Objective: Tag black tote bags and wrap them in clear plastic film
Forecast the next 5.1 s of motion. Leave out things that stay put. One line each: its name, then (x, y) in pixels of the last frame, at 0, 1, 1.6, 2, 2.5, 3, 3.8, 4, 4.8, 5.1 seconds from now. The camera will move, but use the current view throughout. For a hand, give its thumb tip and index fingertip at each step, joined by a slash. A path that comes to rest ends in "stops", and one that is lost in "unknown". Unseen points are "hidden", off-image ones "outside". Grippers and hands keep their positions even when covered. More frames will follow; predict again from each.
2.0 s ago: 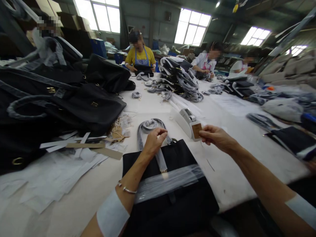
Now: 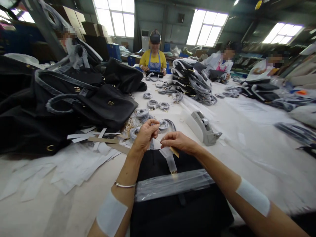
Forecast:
black tote bag with plastic film band: (178, 194) (178, 194) (178, 194) (178, 194) (178, 194) (179, 192) (174, 186) (171, 183) (164, 173) (161, 169)
brown paper hang tag with string: (174, 151) (164, 143) (160, 161) (155, 160) (164, 145) (171, 141) (168, 149) (163, 146) hidden hidden
left hand: (160, 126)/(157, 124) (151, 127)/(151, 118) (161, 131)/(164, 125) (162, 131)/(168, 127) (147, 133)/(149, 133) (149, 147)/(152, 148) (151, 143)/(151, 145) (149, 139)/(149, 142) (149, 134)/(149, 136) (152, 136)/(154, 135)
right hand: (162, 143)/(162, 143) (168, 128)/(161, 140) (161, 158)/(151, 152) (148, 147)/(151, 147) (156, 142)/(158, 147) (167, 136)/(167, 139) (156, 143)/(157, 141) (156, 142)/(156, 139) (146, 141)/(147, 142) (148, 140)/(147, 139)

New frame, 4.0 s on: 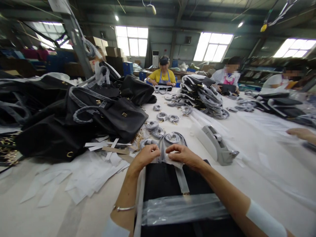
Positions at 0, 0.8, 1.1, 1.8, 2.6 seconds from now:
black tote bag with plastic film band: (185, 205) (176, 192) (173, 187) (191, 217) (188, 219)
brown paper hang tag with string: (174, 161) hidden hidden hidden (162, 179)
left hand: (160, 152)/(159, 156) (161, 148)/(160, 149) (163, 149)/(165, 149) unknown
right hand: (167, 156)/(166, 153) (156, 155)/(158, 155) (159, 154)/(158, 152) (185, 164)/(182, 161) outside

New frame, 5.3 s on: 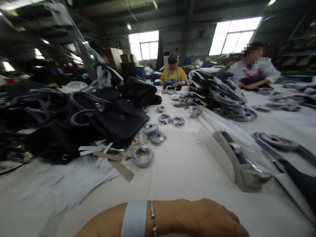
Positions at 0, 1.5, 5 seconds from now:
black tote bag with gold clasp: (118, 121) (129, 123) (197, 212)
left hand: outside (90, 88)/(102, 85) unknown

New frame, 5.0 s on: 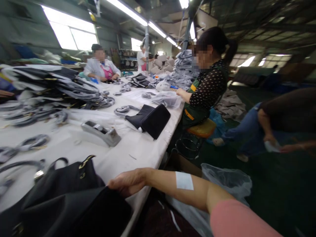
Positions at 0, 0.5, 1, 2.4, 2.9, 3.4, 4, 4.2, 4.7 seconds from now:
black tote bag with gold clasp: (64, 204) outside outside (76, 194) (77, 189) (69, 221) outside outside (65, 233)
right hand: (105, 183)/(111, 197) (57, 213)/(82, 212) (59, 229)/(78, 213) (84, 174)/(91, 174) (70, 176)/(76, 167) (64, 187)/(71, 181) (65, 191)/(66, 186) (65, 189)/(64, 187) (66, 189)/(58, 197)

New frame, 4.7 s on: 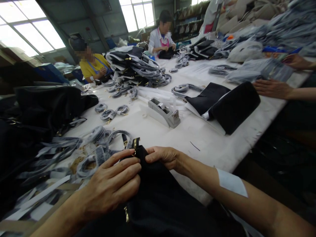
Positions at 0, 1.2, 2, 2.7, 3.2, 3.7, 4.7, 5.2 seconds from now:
black tote bag with gold clasp: (153, 204) (149, 192) (138, 201) (140, 203) (138, 203) (147, 198) (138, 203) (144, 208)
left hand: (136, 179)/(139, 184) (152, 137)/(152, 138) (156, 139)/(154, 141) (159, 140)/(160, 139) (137, 172)/(148, 168) (157, 181)/(147, 172) (85, 197)/(105, 194) (102, 205)/(101, 209)
right hand: (148, 162)/(140, 161) (154, 137)/(152, 137) (181, 192)/(174, 177) (173, 180)/(163, 165) (159, 155)/(165, 153) (138, 156)/(137, 143) (137, 152)/(133, 139) (138, 153)/(132, 142)

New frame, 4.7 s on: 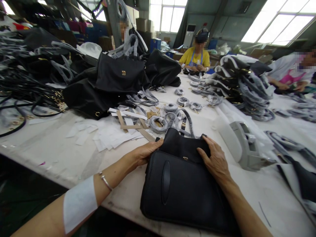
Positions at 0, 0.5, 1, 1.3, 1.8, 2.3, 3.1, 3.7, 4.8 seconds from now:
black tote bag with gold clasp: (184, 181) (184, 189) (183, 194) (184, 193) (187, 197) (197, 181) (184, 177) (191, 168) (185, 181)
left hand: (166, 140)/(168, 150) (162, 153)/(158, 154) (151, 156)/(147, 160) (173, 165)/(171, 153) (173, 177)/(177, 161) (169, 175)/(176, 162) (173, 130)/(171, 127) (197, 104)/(195, 101) (186, 133)/(182, 126)
right hand: (200, 147)/(204, 136) (198, 149)/(200, 137) (200, 153)/(201, 143) (200, 154)/(201, 144) (196, 152)/(197, 140) (170, 143)/(168, 144) (179, 139)/(180, 134) (181, 138)/(184, 130) (189, 133)/(191, 128)

